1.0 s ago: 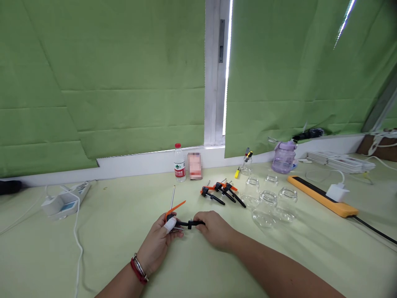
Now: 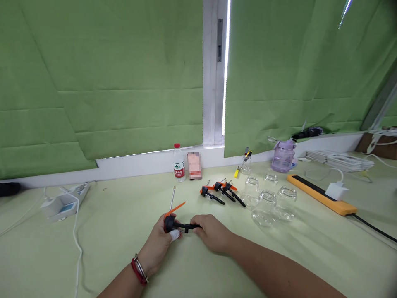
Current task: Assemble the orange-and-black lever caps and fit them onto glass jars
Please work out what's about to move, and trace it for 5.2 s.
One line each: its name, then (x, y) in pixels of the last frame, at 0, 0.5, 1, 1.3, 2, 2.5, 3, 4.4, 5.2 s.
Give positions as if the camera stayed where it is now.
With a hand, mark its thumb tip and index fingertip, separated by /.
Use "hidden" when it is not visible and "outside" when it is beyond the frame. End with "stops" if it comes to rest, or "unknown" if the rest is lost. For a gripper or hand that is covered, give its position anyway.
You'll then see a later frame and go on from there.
orange-and-black lever cap: (170, 223) (170, 223) (171, 222) (169, 217) (177, 215) (174, 216) (178, 217) (183, 250) (183, 255)
black plastic tube: (192, 227) (191, 227) (190, 229) (185, 235) (190, 245) (189, 247) (188, 245) (184, 244) (182, 247)
left hand: (181, 229)/(177, 217) (181, 231)/(177, 217) (181, 230)/(177, 215) (181, 229)/(168, 207) (193, 250)/(173, 203) (196, 260)/(179, 207) (192, 251)/(181, 208) (180, 236)/(190, 224) (182, 233)/(192, 231)
right hand: (197, 230)/(192, 231) (196, 231)/(191, 231) (195, 233)/(182, 226) (187, 241)/(178, 234) (185, 237)/(178, 237) (184, 240)/(177, 237) (184, 240)/(175, 236) (197, 222)/(190, 217) (192, 227)/(188, 230)

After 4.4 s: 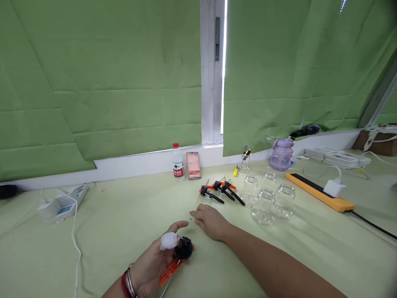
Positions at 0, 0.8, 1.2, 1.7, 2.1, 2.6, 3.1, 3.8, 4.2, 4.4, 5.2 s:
orange-and-black lever cap: (182, 250) (182, 255) (182, 255) (182, 256) (182, 259) stops
small metal screw: (190, 219) (190, 225) (193, 230) (188, 225) (185, 242) (184, 247) hidden hidden (186, 246) stops
left hand: (179, 235)/(189, 224) (181, 233)/(191, 230) (182, 232)/(190, 229) (182, 235)/(191, 232) (185, 239)/(193, 237) stops
right hand: (196, 221)/(190, 217) (192, 226)/(187, 229) (198, 229)/(196, 231) (189, 229)/(186, 226) (186, 247)/(181, 244) (184, 253)/(182, 247) (185, 253)/(181, 246) (187, 254)/(182, 246) (188, 259)/(183, 246) stops

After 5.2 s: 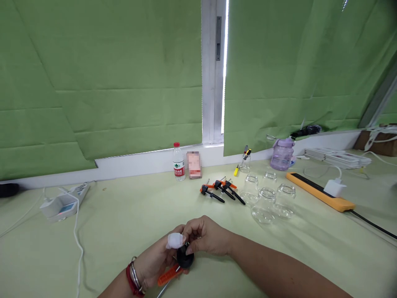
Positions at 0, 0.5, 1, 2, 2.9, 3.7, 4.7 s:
left hand: (186, 238)/(195, 235) (186, 236)/(194, 236) (186, 236)/(193, 235) (186, 237)/(190, 240) (187, 235)/(190, 240) stops

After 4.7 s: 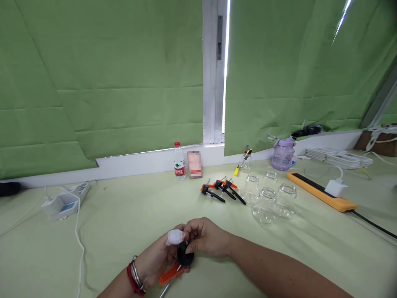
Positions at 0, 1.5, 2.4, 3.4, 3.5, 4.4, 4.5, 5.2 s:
orange-and-black lever cap: (184, 256) (187, 253) (186, 245) (179, 221) (180, 214) (191, 199) stops
black plastic tube: hidden (183, 232) (185, 228) (199, 235) (201, 231) (201, 203) (201, 203) (206, 203)
left hand: (186, 235)/(188, 239) (177, 219)/(196, 239) (193, 233)/(194, 232) (183, 221)/(181, 216) (181, 220)/(178, 211) (181, 224)/(177, 214) (182, 224)/(178, 214) (187, 237)/(183, 216)
right hand: (186, 255)/(186, 242) (187, 245)/(189, 235) (188, 236)/(188, 229) (190, 227)/(191, 239) (192, 224)/(192, 233) (202, 205)/(203, 207) (202, 204)/(203, 206) (203, 205)/(203, 201)

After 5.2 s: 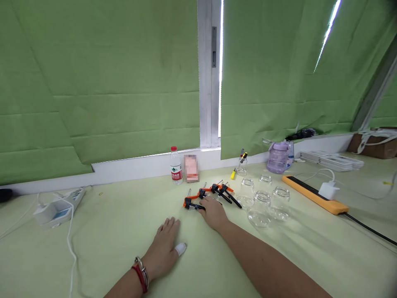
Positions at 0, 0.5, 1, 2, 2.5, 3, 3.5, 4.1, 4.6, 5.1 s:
orange-and-black lever cap: (188, 202) (188, 202) (189, 202) (155, 217) (154, 219) (148, 222) (142, 226) (140, 226) stops
orange-and-black lever cap: (202, 193) (202, 193) (202, 193) (178, 206) (162, 214) (159, 216) (156, 218) (155, 219) stops
orange-and-black lever cap: (215, 188) (215, 188) (212, 190) (188, 214) (187, 218) (183, 220) (180, 220) stops
orange-and-black lever cap: (223, 189) (223, 189) (222, 189) (197, 209) (198, 213) (195, 215) (199, 222) stops
left hand: (182, 243)/(179, 222) (192, 235)/(183, 212) (196, 215)/(192, 195) (195, 224)/(190, 203) (197, 229)/(192, 209) (194, 231)/(187, 209) (192, 227)/(183, 216) (184, 228)/(180, 216) (182, 229)/(179, 217) (188, 233)/(182, 213)
right hand: (200, 210)/(199, 206) (211, 192)/(215, 186) (218, 197)/(214, 187) (202, 225)/(191, 210) (202, 229)/(191, 208) (200, 234)/(190, 212) (202, 241)/(192, 216) (201, 239)/(193, 213) unknown

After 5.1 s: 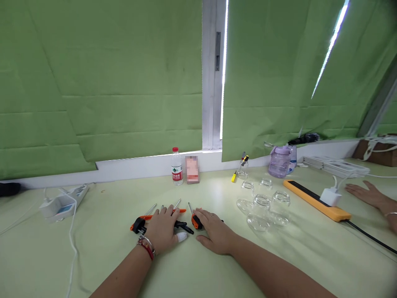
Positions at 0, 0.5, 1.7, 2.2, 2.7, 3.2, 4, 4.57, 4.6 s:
orange-and-black lever cap: (152, 218) (158, 224) (153, 219) stops
orange-and-black lever cap: (177, 219) (168, 216) (165, 213) stops
orange-and-black lever cap: (197, 222) (197, 222) (184, 216) (176, 211) (183, 216) (187, 220) (183, 222) stops
clear glass jar: (260, 213) hidden (216, 212) (222, 204) (216, 213) (204, 221) (201, 223) (203, 219) (204, 219)
left hand: (186, 233)/(181, 213) (198, 234)/(198, 210) (185, 224)/(187, 209) (176, 216)/(182, 202) (182, 224)/(189, 209) (187, 229)/(192, 212) stops
right hand: (200, 239)/(193, 211) (234, 193)/(234, 183) (213, 221)/(214, 206) (229, 211)/(222, 195) (222, 218)/(214, 202) (210, 229)/(204, 208) (206, 233)/(202, 206) (215, 236)/(208, 202) (215, 235)/(208, 202)

